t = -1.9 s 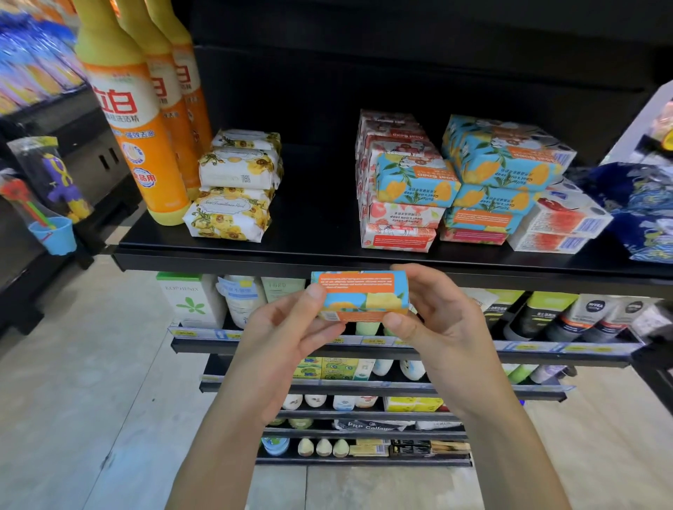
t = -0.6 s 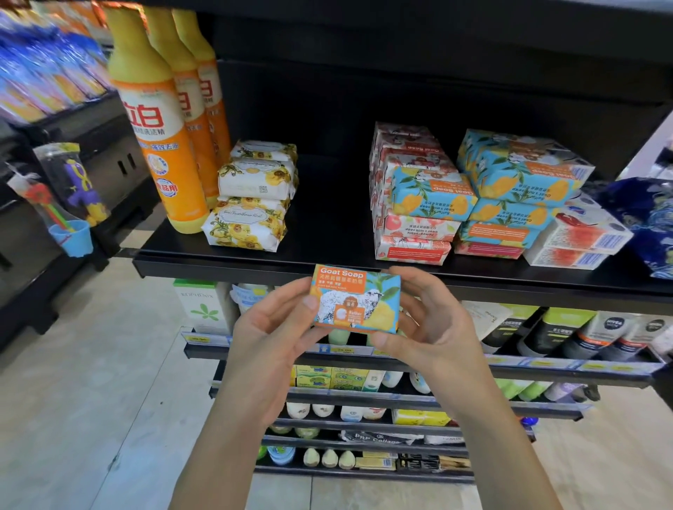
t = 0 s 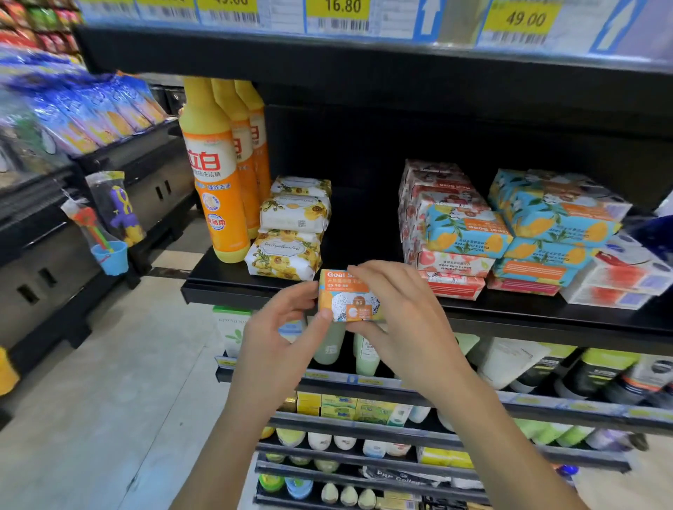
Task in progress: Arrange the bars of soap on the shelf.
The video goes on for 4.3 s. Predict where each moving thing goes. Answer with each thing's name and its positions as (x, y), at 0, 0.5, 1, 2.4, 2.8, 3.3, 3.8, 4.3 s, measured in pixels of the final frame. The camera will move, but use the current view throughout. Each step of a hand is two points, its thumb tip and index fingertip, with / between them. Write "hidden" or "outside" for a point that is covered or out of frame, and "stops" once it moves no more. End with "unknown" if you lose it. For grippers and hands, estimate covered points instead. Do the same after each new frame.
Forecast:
blue and orange soap bar: (351, 295) (352, 271) (349, 247) (364, 211) stops
blue and orange soap bar: (563, 219) (563, 219) (563, 219) (560, 214) (582, 212) (583, 220) (577, 223) (384, 277)
blue and orange soap bar: (467, 230) (467, 230) (467, 230) (467, 230) (467, 231) (468, 232) (459, 231) (279, 255)
left hand: (326, 309)/(320, 285) (306, 308)/(295, 288) (306, 308)/(296, 287) (358, 303)/(355, 274) (473, 249)/(437, 183) (471, 251)/(445, 195) (453, 257)/(439, 201) (282, 283)/(252, 236)
right hand: (350, 326)/(355, 267) (348, 281)/(356, 240) (368, 261)/(349, 239) (531, 235)/(598, 187) (546, 237)/(637, 180) (544, 243)/(631, 187) (537, 248)/(618, 187) (358, 305)/(408, 233)

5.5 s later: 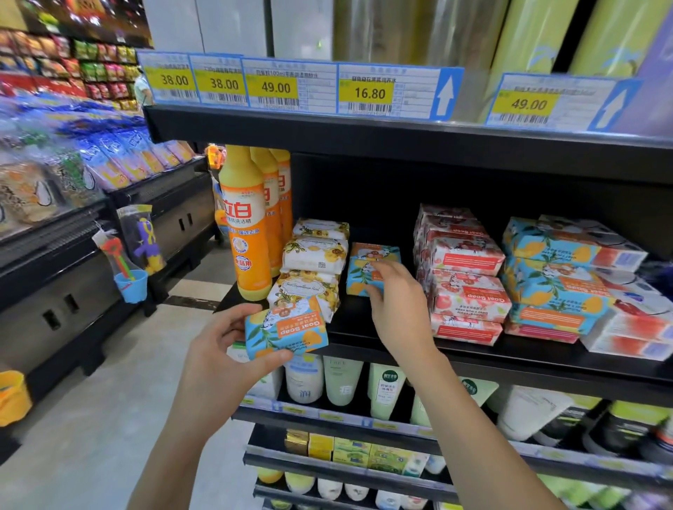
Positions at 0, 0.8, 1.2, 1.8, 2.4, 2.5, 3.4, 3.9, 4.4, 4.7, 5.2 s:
blue and orange soap bar: (286, 329) (377, 332) (375, 318) (374, 300) (377, 288) stops
blue and orange soap bar: (551, 242) (551, 242) (551, 242) (551, 242) (551, 242) (546, 244) (617, 239) (625, 255) (617, 253) (511, 277) (373, 333)
blue and orange soap bar: (562, 287) (562, 287) (562, 287) (562, 287) (562, 287) (562, 287) (562, 287) (562, 291) (537, 296) (410, 311) (265, 337)
left hand: (288, 363)/(266, 310) (346, 365)/(329, 317) (327, 350)/(323, 326) (329, 346)/(323, 325) (323, 353)/(320, 328) (327, 350)/(320, 329) (567, 301)/(535, 240) (562, 313)/(523, 256) (533, 333)/(492, 273) (411, 343)/(372, 292) (268, 370)/(235, 326)
right hand: (373, 287)/(373, 262) (381, 353)/(401, 300) (382, 334)/(399, 299) (369, 325)/(383, 308) (506, 259)/(529, 233) (526, 260)/(558, 228) (602, 259)/(638, 229) (612, 276)/(650, 238) (603, 281)/(639, 234) (498, 308)/(532, 252) (371, 350)/(402, 300)

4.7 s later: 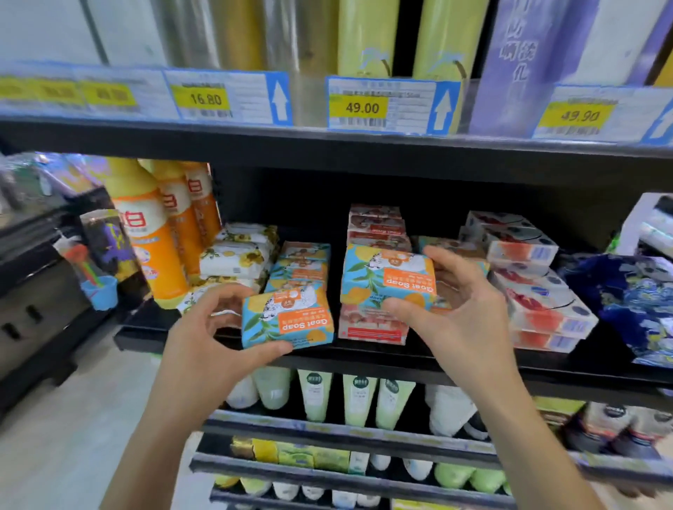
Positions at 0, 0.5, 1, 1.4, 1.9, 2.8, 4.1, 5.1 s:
blue and orange soap bar: (388, 278) (272, 338) (283, 331) (281, 316) (289, 314) stops
blue and orange soap bar: (287, 317) (151, 348) (168, 355) (189, 358) (246, 353) (303, 226) stops
blue and orange soap bar: (454, 252) (454, 252) (454, 252) (454, 252) (454, 252) (454, 252) (447, 260) (533, 269)
left hand: (285, 349)/(252, 298) (150, 383)/(119, 339) (162, 392)/(141, 342) (181, 398)/(162, 343) (238, 397)/(219, 328) (249, 356)/(249, 336) (248, 362)/(247, 339) (469, 320)/(451, 265)
right hand: (378, 309)/(415, 251) (271, 356)/(308, 303) (280, 348)/(308, 305) (279, 332)/(307, 290) (237, 392)/(260, 308) (307, 242)/(317, 206) (442, 276)/(462, 235) (514, 293)/(543, 247)

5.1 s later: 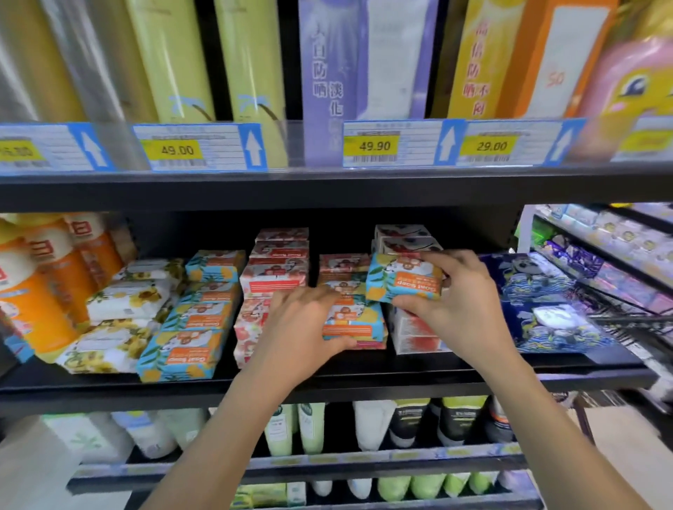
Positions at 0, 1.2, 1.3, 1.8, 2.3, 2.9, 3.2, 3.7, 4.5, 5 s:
blue and orange soap bar: (405, 279) (306, 287) (273, 293) (191, 283) (193, 283) (204, 275) stops
blue and orange soap bar: (352, 319) (186, 351) (140, 364) (72, 393) (88, 391) (130, 389) (160, 358) (189, 305) stops
left hand: (360, 333)/(345, 281) (185, 396)/(169, 328) (141, 408)/(125, 340) (72, 432)/(41, 371) (83, 429)/(61, 367) (126, 430)/(107, 362) (136, 415)/(113, 345) (140, 401)/(131, 375) stops
right hand: (398, 302)/(421, 255) (294, 318)/(318, 256) (259, 322)/(285, 260) (183, 293)/(208, 257) (182, 297)/(208, 264) (114, 430)/(130, 339) (149, 382)/(167, 310) (182, 319)/(209, 288) (326, 304)/(346, 273) (332, 308)/(356, 269)

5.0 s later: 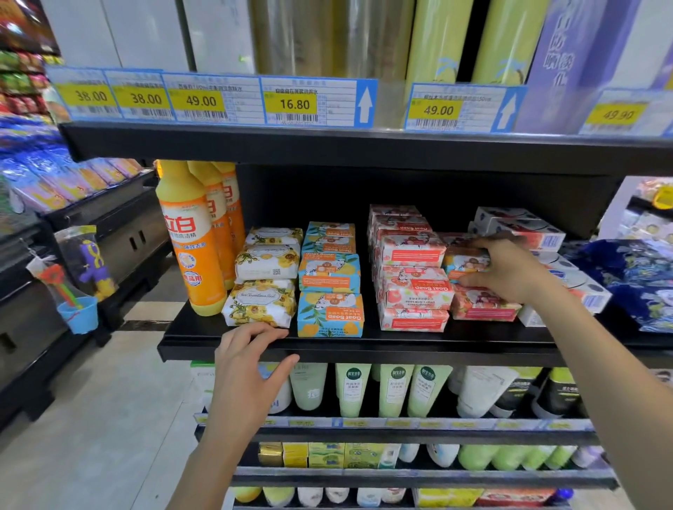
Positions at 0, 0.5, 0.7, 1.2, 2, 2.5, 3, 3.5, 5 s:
blue and orange soap bar: (468, 262) (419, 263) (336, 288) (324, 294) stops
pink and white pomegranate soap bar: (411, 248) (411, 248) (411, 248) (411, 248) (411, 247) (419, 246) (454, 279) (501, 321) (522, 334)
left hand: (293, 356)/(285, 330) (293, 357)/(284, 333) (294, 358)/(285, 333) (294, 359)/(285, 332) (293, 358)/(283, 333) (292, 356)/(283, 333) (384, 334)/(377, 310) (477, 333)/(454, 312) (494, 339)/(476, 329)
right hand: (456, 282)/(473, 247) (397, 298)/(415, 234) (324, 317)/(339, 252) (312, 314)/(329, 265) (404, 260)/(424, 232) (413, 264)/(443, 223) (450, 311)/(475, 251) (501, 350)/(523, 288) (549, 350)/(530, 309)

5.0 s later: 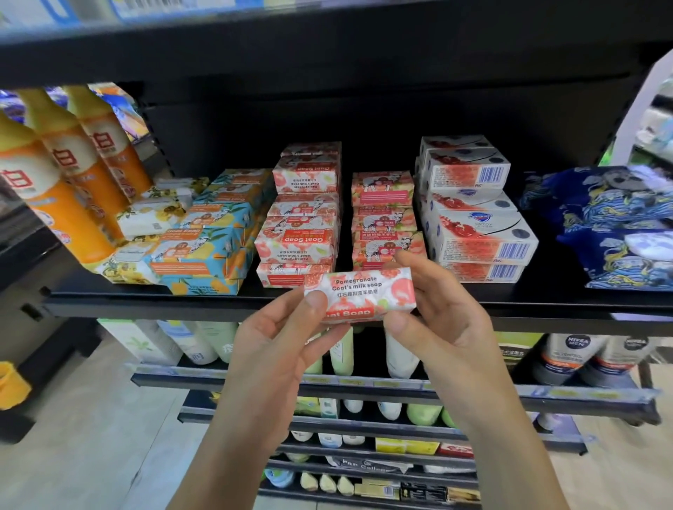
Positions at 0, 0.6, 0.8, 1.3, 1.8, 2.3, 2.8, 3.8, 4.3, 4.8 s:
pink and white pomegranate soap bar: (360, 294) (363, 316) (365, 320) (366, 323) (369, 329) (371, 323) (367, 318) (365, 324) (355, 315) (374, 246)
left hand: (317, 300)/(333, 287) (325, 324)/(327, 294) (328, 326)/(326, 288) (329, 318)/(345, 309) (337, 338)/(335, 302) (340, 325)/(337, 291) (328, 316)/(346, 313) (328, 316)/(331, 287) (319, 325)/(317, 293) (299, 322)/(289, 289)
right hand: (382, 315)/(392, 262) (382, 309)/(378, 304) (389, 323)/(385, 296) (388, 356)/(396, 287) (400, 326)/(386, 305) (393, 332)/(397, 295) (391, 344)/(395, 294) (385, 343)/(397, 293) (347, 354)/(372, 270) (364, 279)/(375, 208)

